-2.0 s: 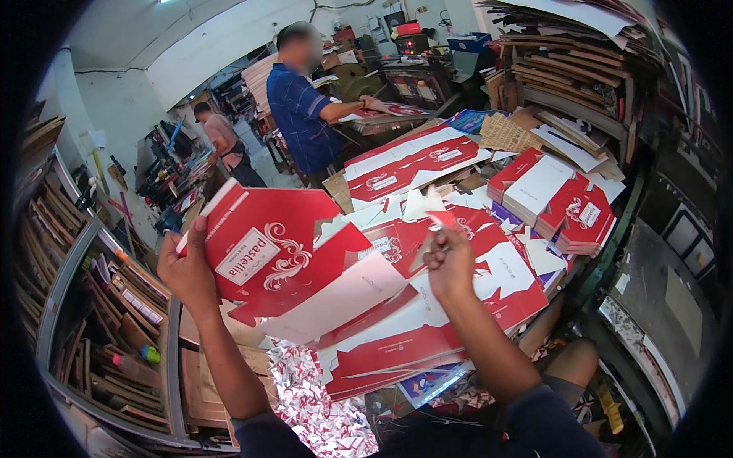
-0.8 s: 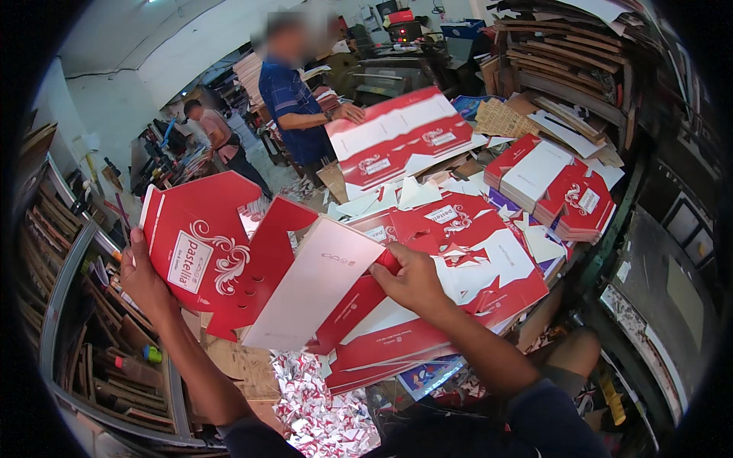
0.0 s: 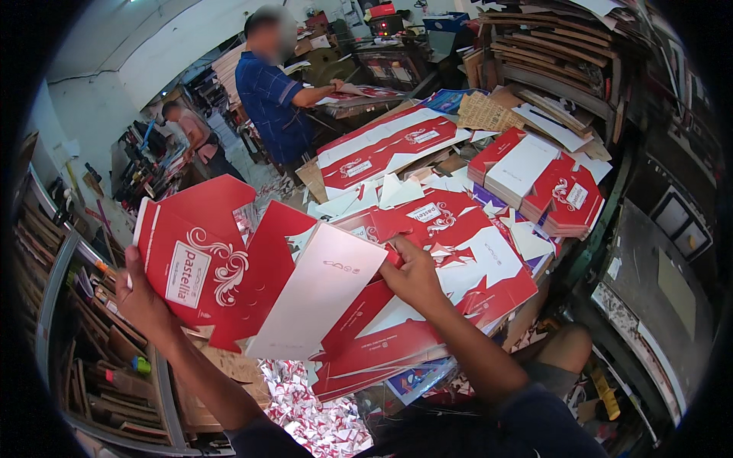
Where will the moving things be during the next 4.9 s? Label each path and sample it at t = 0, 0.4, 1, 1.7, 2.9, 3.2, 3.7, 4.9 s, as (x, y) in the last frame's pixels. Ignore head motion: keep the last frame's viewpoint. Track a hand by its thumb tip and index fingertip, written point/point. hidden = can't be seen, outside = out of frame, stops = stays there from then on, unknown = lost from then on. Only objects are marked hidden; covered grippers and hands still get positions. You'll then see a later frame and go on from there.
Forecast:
bundle of red and white box blanks: (270, 277) (265, 288) (255, 297) (199, 288) (257, 293) (262, 300) (233, 312) (435, 266)
small pointed cardboard scrap: (392, 255) (402, 278) (410, 243) hidden hidden hidden hidden hidden
left hand: (126, 248)/(144, 271) (135, 250)/(150, 264) (129, 262)/(142, 271) (97, 286)/(110, 277) (138, 272)/(154, 269) (143, 278)/(158, 272) (133, 297)/(145, 289) (446, 177)/(429, 162)
right hand: (378, 258)/(383, 247) (384, 291)/(379, 276) (409, 249)/(408, 244) (354, 336)/(354, 282) (385, 255)/(372, 243) (386, 253)/(372, 242) (400, 289)/(394, 270) (504, 232)/(500, 227)

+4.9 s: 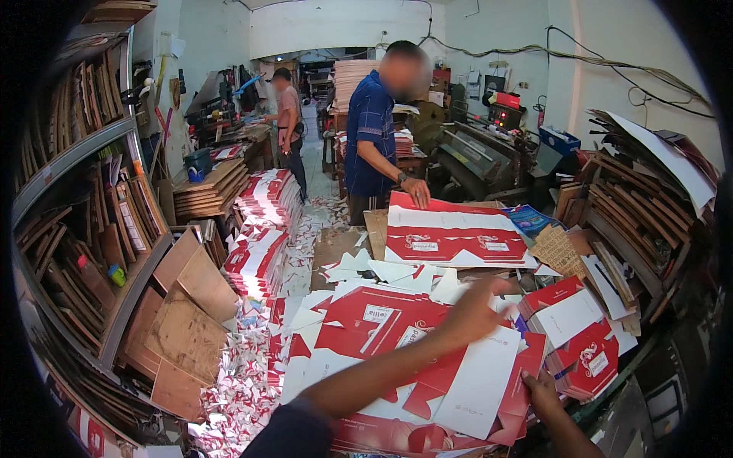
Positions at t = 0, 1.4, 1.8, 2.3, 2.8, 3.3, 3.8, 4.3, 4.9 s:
bundle of red and white box blanks: (449, 372) (454, 370) (456, 371) (454, 371) (460, 362) (452, 370) (451, 368) (464, 367) (450, 365)
thin cardboard trim strips: hidden (545, 362) (547, 362) (553, 366) (555, 363) (535, 374) hidden hidden hidden
left hand: (511, 308)/(503, 286) (534, 346)/(528, 339) (534, 343)/(529, 338) (532, 346)/(524, 340) (528, 342)/(521, 338) (531, 341)/(523, 337) (536, 347)/(527, 340) (529, 331)/(519, 331) (529, 324)/(519, 329)
right hand: (525, 372)/(523, 366) (541, 368)/(534, 373) (543, 367)/(537, 371) (541, 369)/(538, 375) (544, 366)/(537, 371) (546, 381)/(539, 386) outside (531, 371)/(530, 381) (532, 381)/(529, 386)

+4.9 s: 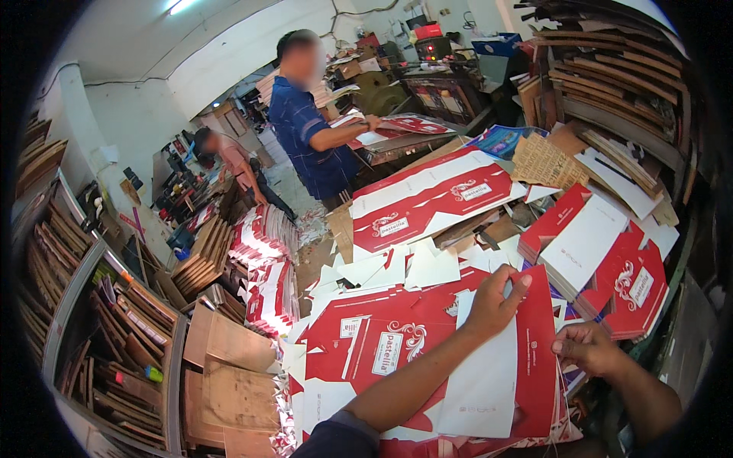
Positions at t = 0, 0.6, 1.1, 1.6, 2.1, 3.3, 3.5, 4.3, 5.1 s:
bundle of red and white box blanks: (444, 360) (443, 361) (430, 379) (448, 359) (427, 338) (458, 308) (502, 261) (610, 263) (603, 258)
left hand: (527, 278)/(519, 285) (532, 290)/(520, 284) (522, 297)/(516, 292) (532, 282)/(520, 284) (476, 225)/(467, 230) (371, 343)/(368, 322) (390, 313)/(385, 290) (539, 261)/(533, 213) (531, 258)/(528, 231)
right hand: (554, 347)/(554, 353) (565, 353)/(564, 359) (397, 356)/(386, 333) (559, 325)/(559, 315) (547, 332)/(521, 348) (565, 322)/(562, 298) (599, 291)/(595, 275) (674, 307)/(675, 279) (666, 291)/(666, 273)

